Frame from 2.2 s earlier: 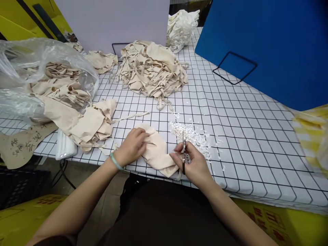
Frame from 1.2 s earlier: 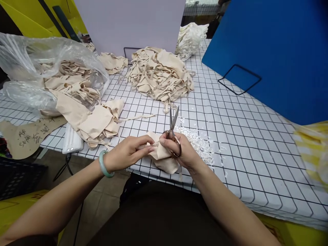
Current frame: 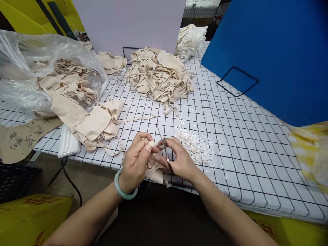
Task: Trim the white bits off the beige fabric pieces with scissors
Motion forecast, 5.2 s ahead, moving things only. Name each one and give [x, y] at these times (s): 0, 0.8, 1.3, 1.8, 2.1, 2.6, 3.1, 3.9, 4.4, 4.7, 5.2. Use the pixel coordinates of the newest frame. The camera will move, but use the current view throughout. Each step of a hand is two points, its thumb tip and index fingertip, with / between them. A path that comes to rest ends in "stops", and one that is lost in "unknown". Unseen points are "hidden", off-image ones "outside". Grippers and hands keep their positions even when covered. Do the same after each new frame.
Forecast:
metal scissors: [166, 148] [175, 162] [176, 161] [200, 156] [188, 165] [187, 83] [142, 117] [163, 140] [166, 153] [166, 170] [173, 160]
beige fabric piece with straps: [154, 163] [162, 160] [164, 158] [168, 152] [158, 161] [168, 84] hidden hidden hidden hidden hidden
beige fabric piece with straps: [112, 115] [112, 115] [112, 115] [112, 115] [112, 115] [112, 115] [110, 115] [152, 145] [144, 143] [147, 143] [154, 144]
left hand: [149, 144]/[156, 154] [164, 154]/[169, 162] [169, 155]/[175, 165] [190, 149]/[193, 160] [149, 155]/[145, 144] [165, 91]/[169, 82] [140, 135]/[140, 134] [150, 151]/[151, 159] [145, 155]/[149, 166] [147, 147]/[152, 160] [159, 153]/[165, 162]
right hand: [151, 158]/[157, 151] [163, 172]/[183, 174] [167, 168]/[185, 175] [190, 158]/[204, 167] [174, 173]/[179, 156] [172, 95]/[176, 88] [146, 123]/[145, 120] [157, 147]/[156, 141] [155, 160]/[160, 156] [155, 170]/[159, 171] [162, 172]/[174, 168]

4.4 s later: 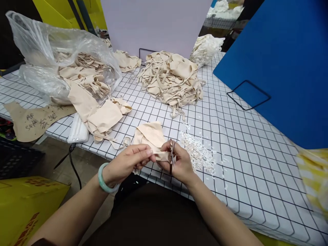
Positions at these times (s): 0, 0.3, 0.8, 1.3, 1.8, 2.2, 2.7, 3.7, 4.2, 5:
metal scissors: [171, 153] [170, 169] [177, 161] [177, 163] [178, 163] [182, 164] [210, 164] [182, 136] [172, 145] [175, 158]
beige fabric piece with straps: [151, 140] [154, 141] [160, 143] [162, 142] [163, 141] [163, 138] [168, 139] [159, 146] [162, 156] [167, 158]
left hand: [153, 150]/[154, 161] [156, 143]/[159, 156] [166, 150]/[170, 160] [170, 153]/[172, 164] [173, 157]/[178, 164] [179, 156]/[184, 166] [204, 164]/[199, 172] [157, 152]/[168, 163] [167, 151]/[169, 158] [167, 148]/[173, 158]
right hand: [159, 158]/[165, 155] [159, 167]/[162, 169] [166, 170]/[177, 168] [166, 174]/[183, 175] [167, 172]/[185, 177] [171, 170]/[187, 177] [197, 164]/[205, 172] [162, 139]/[166, 138] [156, 150]/[163, 148] [163, 166]/[179, 172]

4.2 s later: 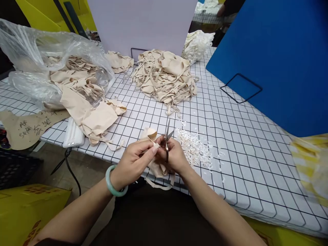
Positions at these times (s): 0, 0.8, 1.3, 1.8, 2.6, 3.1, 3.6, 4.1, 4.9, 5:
metal scissors: [167, 142] [170, 155] [171, 156] [181, 159] [163, 153] [190, 68] [172, 125] [172, 135] [160, 129] [162, 125]
beige fabric piece with straps: [156, 154] [161, 156] [162, 156] [160, 147] [153, 158] [164, 60] hidden hidden hidden hidden
beige fabric piece with straps: [114, 108] [114, 108] [114, 108] [114, 108] [114, 108] [114, 108] [114, 108] [154, 138] [150, 141] [154, 144]
left hand: [160, 148]/[163, 156] [160, 146]/[167, 155] [162, 149]/[168, 158] [177, 152]/[181, 162] [148, 156]/[152, 158] [180, 81]/[176, 68] [145, 114]/[147, 109] [143, 135]/[150, 135] [151, 125]/[148, 130] [147, 133]/[142, 136]
right hand: [150, 148]/[158, 146] [158, 164]/[175, 168] [159, 163]/[174, 167] [170, 162]/[186, 174] [161, 163]/[162, 161] [179, 73]/[183, 74] [164, 128]/[171, 131] [161, 139]/[167, 137] [156, 135]/[160, 129] [158, 133]/[159, 129]

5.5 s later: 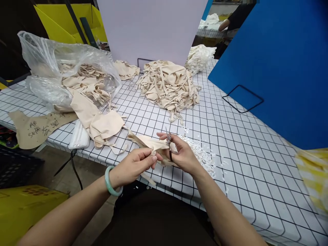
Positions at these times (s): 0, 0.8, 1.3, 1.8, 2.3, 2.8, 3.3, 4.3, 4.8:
metal scissors: [169, 142] [173, 150] [183, 166] [183, 169] [185, 169] [198, 170] [195, 159] [176, 145] [179, 162]
beige fabric piece with straps: [154, 147] [154, 146] [153, 155] [151, 153] [151, 152] [155, 150] [158, 164] [162, 164] [163, 169]
left hand: [160, 155]/[160, 164] [162, 155]/[167, 165] [170, 154]/[174, 166] [179, 160]/[181, 170] [180, 161]/[183, 172] [195, 159]/[195, 170] [141, 140]/[146, 140] [160, 154]/[165, 160] [164, 151]/[169, 161]
right hand: [162, 151]/[160, 141] [156, 158]/[163, 156] [169, 177]/[178, 172] [174, 180]/[190, 184] [175, 179]/[192, 185] [189, 170]/[205, 184] [182, 162]/[188, 162] [161, 149]/[164, 146] [165, 171]/[173, 169]

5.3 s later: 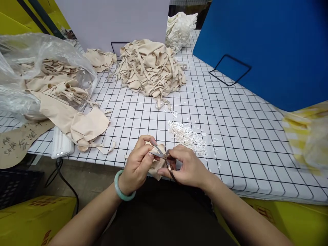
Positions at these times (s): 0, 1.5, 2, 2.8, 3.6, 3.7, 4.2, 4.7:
metal scissors: [166, 156] [189, 140] [171, 56] [164, 125] [157, 128] [151, 131] [147, 133] [165, 135]
beige fabric piece with straps: [155, 163] [151, 157] [154, 58] hidden hidden hidden hidden hidden
beige fabric piece with straps: [90, 126] [90, 126] [90, 126] [95, 130] [132, 139] [130, 138] [133, 140] [136, 140]
left hand: [154, 150]/[159, 162] [139, 159]/[136, 138] [150, 63]/[153, 47] [101, 113]/[97, 112] [103, 130]/[109, 125] [103, 125]/[109, 119] [132, 151]/[134, 146] [147, 152]/[151, 153]
right hand: [156, 172]/[175, 170] [182, 143]/[194, 147] [160, 63]/[165, 62] [153, 127]/[160, 129] [153, 132]/[155, 131] [145, 138]/[150, 137] [146, 140]/[146, 135] [155, 140]/[160, 135]

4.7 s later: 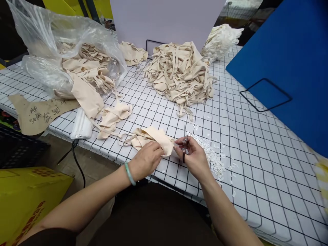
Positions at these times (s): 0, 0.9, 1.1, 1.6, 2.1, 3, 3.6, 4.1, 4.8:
metal scissors: [186, 145] [186, 139] [177, 138] [182, 156] [184, 164] [187, 164] [219, 160] [171, 157] [175, 135]
beige fabric piece with straps: [153, 141] [159, 150] [162, 151] [162, 147] [158, 145] [160, 144] [165, 144] [158, 153] [157, 159]
left hand: [164, 156]/[166, 158] [157, 141]/[161, 152] [166, 143]/[171, 155] [167, 145]/[173, 155] [175, 154]/[181, 165] [184, 157]/[189, 168] [202, 166]/[197, 172] [138, 149]/[143, 152] [158, 143]/[155, 142]
right hand: [174, 147]/[179, 143] [161, 142]/[162, 135] [157, 147]/[161, 145] [169, 165]/[179, 164] [172, 172]/[189, 177] [177, 169]/[194, 179] [204, 163]/[218, 171] [157, 162]/[166, 155] [158, 144]/[161, 140]

